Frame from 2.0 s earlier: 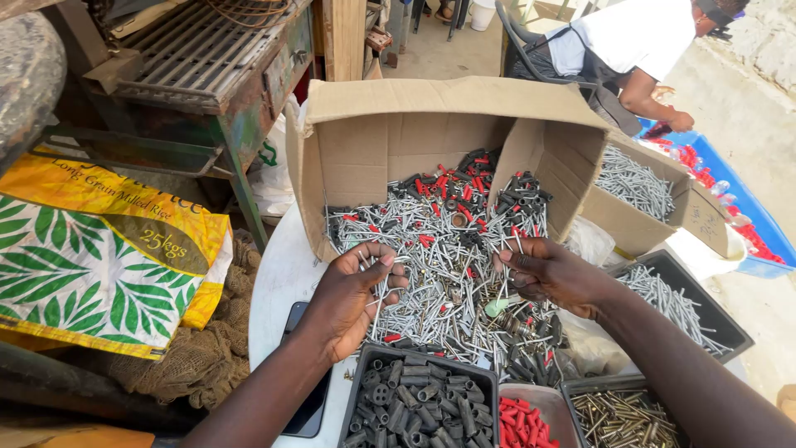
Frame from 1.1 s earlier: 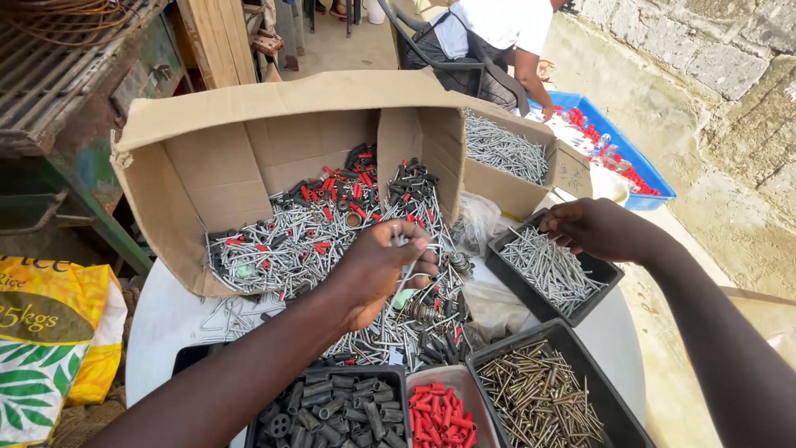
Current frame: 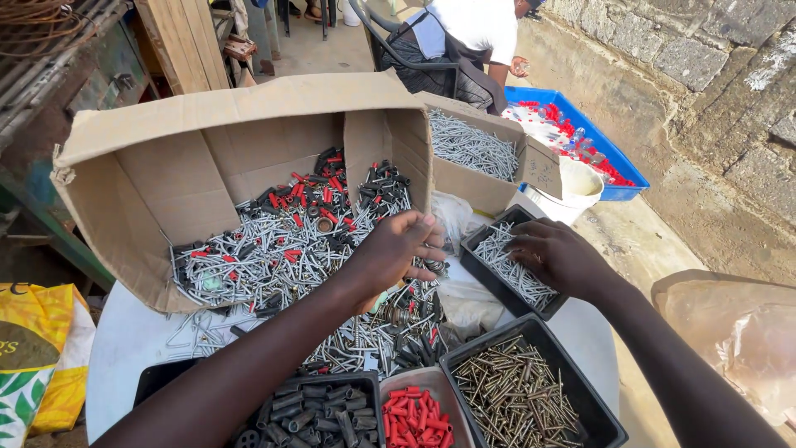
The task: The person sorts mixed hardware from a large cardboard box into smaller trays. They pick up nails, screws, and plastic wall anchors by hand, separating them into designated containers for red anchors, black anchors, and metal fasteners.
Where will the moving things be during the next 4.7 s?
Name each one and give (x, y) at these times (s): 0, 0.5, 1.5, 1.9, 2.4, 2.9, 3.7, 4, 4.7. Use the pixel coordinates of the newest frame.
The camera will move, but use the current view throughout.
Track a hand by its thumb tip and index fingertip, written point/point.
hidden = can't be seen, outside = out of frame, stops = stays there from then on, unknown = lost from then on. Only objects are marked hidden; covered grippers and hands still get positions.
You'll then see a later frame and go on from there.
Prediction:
bunch of silver nails: hidden hidden hidden hidden (277, 307) (285, 296) (289, 311) (288, 315) (306, 313)
left hand: (429, 216)/(441, 232) (344, 269)/(363, 276) (306, 334)/(285, 326) (313, 331)/(306, 303) (294, 318)/(293, 313) (294, 297)/(288, 290) (304, 320)/(301, 302) (301, 322)/(301, 309) (312, 317)/(309, 305)
right hand: (512, 259)/(508, 252) (528, 260)/(510, 229) (500, 290)/(464, 267) (352, 309)/(350, 302) (321, 295)/(331, 314) (322, 307)/(308, 274) (300, 326)/(298, 310) (301, 307)/(308, 310) (316, 334)/(318, 316)

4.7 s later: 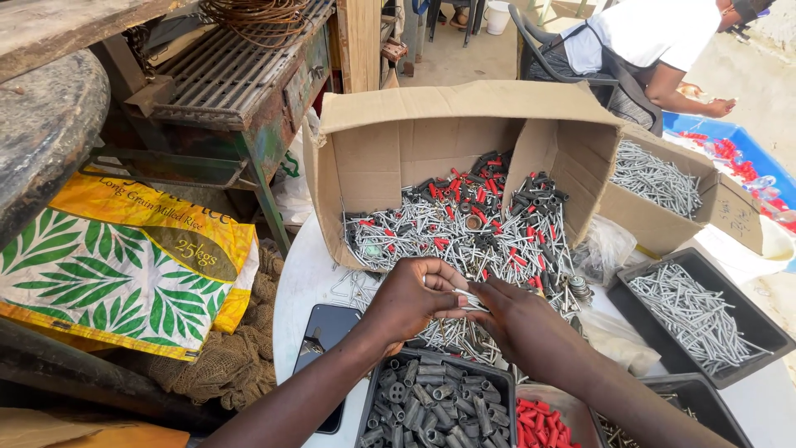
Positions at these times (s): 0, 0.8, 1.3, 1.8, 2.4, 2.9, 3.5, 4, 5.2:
bunch of silver nails: (463, 296) (471, 299) (472, 283) hidden hidden (431, 275) (409, 270) hidden hidden
small bunch of silver nails: hidden hidden hidden (498, 279) (510, 278) (521, 266) (520, 268) (517, 270) (526, 268)
left hand: (468, 302)/(467, 290) (474, 306)/(475, 292) (471, 298)/(478, 285) (450, 351)/(434, 320) (442, 311)/(438, 311) (430, 270)/(449, 268) (418, 254)/(430, 256) (439, 313)/(432, 308) (441, 305)/(451, 290)
right hand: (470, 317)/(470, 303) (487, 311)/(492, 331) (480, 312)/(498, 327) (495, 285)/(507, 319) (503, 283)/(515, 319) (512, 273)/(504, 298) (508, 275)/(502, 300) (507, 278)/(500, 305) (513, 275)/(506, 301)

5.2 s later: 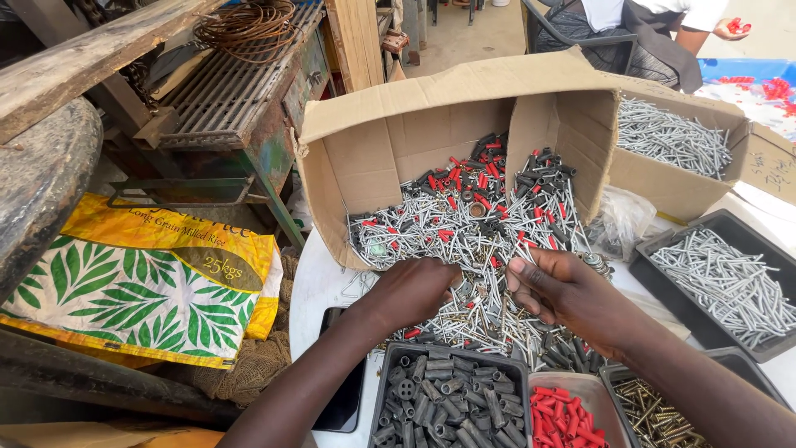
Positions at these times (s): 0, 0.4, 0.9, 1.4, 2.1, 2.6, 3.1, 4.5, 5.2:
bunch of silver nails: hidden hidden (422, 258) (412, 259) (397, 261) (404, 297) (410, 301) (409, 282) (686, 226)
small bunch of silver nails: (524, 254) (522, 252) (524, 251) (522, 252) (519, 255) (518, 256) (518, 257) (517, 258) (720, 222)
left hand: (446, 298)/(455, 283) (452, 293)/(443, 294) (425, 238)/(445, 249) (454, 295)/(447, 297) (408, 236)/(411, 253) (412, 321)/(410, 298) (419, 323)/(414, 309) (422, 251)/(430, 273) (695, 205)/(673, 239)
right hand: (510, 262)/(506, 289) (511, 263)/(507, 290) (513, 260)/(509, 288) (510, 262)/(506, 291) (508, 264)/(510, 297) (509, 263)/(513, 299) (507, 265)/(509, 300) (506, 266)/(505, 299) (714, 226)/(710, 256)

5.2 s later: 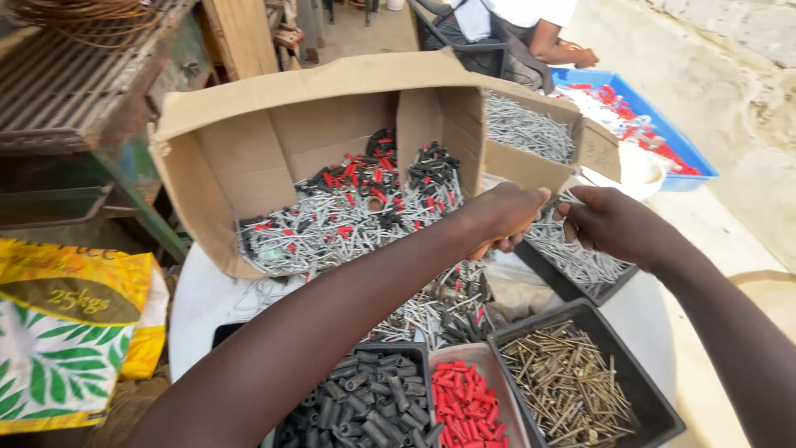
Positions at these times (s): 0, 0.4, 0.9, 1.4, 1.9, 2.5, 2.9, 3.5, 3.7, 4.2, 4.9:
handful of black wall anchors: hidden hidden hidden hidden hidden hidden (354, 292) (338, 332) (336, 325) (346, 260) (316, 278)
left hand: (546, 189)/(535, 219) (591, 163)/(572, 179) (386, 331)/(385, 329) (323, 352)/(311, 320) (348, 420)/(337, 389) (346, 431)/(340, 397) (337, 419)/(326, 393) (347, 408)/(341, 389) (315, 404)/(309, 381) (241, 334)/(269, 309) (259, 294)/(261, 282)
right hand: (563, 205)/(562, 231) (613, 225)/(606, 229) (453, 298)/(446, 294) (384, 316)/(381, 316) (391, 329)/(406, 322) (370, 323)/(381, 322) (341, 284)/(333, 295) (333, 339)/(331, 334) (338, 337)/(335, 327) (335, 245)/(338, 262) (320, 292)/(320, 274)

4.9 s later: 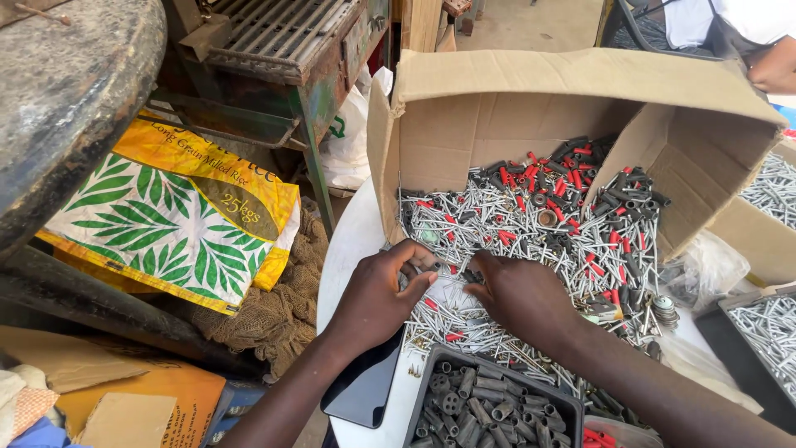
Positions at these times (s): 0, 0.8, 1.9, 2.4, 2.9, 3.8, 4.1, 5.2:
handful of black wall anchors: (474, 275) (530, 268) hidden (645, 259) (636, 275) (623, 298) (658, 278) hidden
few black wall anchors: (409, 270) hidden (426, 273) (455, 289) (490, 300) (488, 237) (487, 214) (568, 237)
left hand: (431, 277)/(434, 265) (418, 269)/(423, 270) (429, 255)/(439, 258) (490, 284)/(472, 304) (526, 300)/(505, 321) (461, 212)/(462, 216) (502, 193)/(503, 206) (578, 246)/(578, 255)
right hand: (475, 291)/(478, 271) (511, 245)/(503, 258) (485, 300)/(478, 278) (645, 222)/(625, 252) (590, 312)/(573, 291) (623, 282)/(601, 301) (657, 244)/(646, 280) (578, 285)/(571, 257)

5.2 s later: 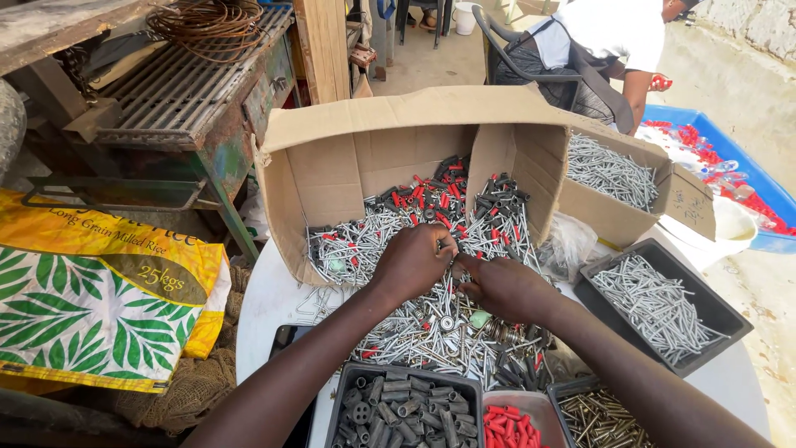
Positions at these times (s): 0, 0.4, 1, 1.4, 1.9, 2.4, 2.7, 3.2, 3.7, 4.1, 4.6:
handful of black wall anchors: hidden hidden (520, 253) (526, 256) (552, 244) (580, 231) (578, 234) (576, 238) (574, 243) (559, 245) hidden
few black wall anchors: (440, 245) (430, 249) (415, 232) (434, 241) (458, 253) (482, 265) (478, 256) (472, 242) (506, 265) hidden hidden
left hand: (449, 251)/(452, 259) (444, 253)/(449, 259) (437, 232)/(445, 232) (445, 256)/(450, 243) (453, 260)/(446, 249) (494, 274)/(494, 276) (513, 281)/(515, 271) (501, 245)/(488, 252) (541, 271)/(525, 287) (520, 306)/(522, 312) (516, 237)/(525, 250)
right hand: (467, 284)/(461, 262) (465, 288)/(454, 270) (509, 220)/(499, 240) (506, 230)/(503, 235) (528, 296)/(517, 281) (585, 210)/(557, 208) (528, 221)/(530, 247) (525, 293)/(521, 276) (566, 216)/(544, 224) (534, 228)/(533, 237) (550, 308)/(551, 303)

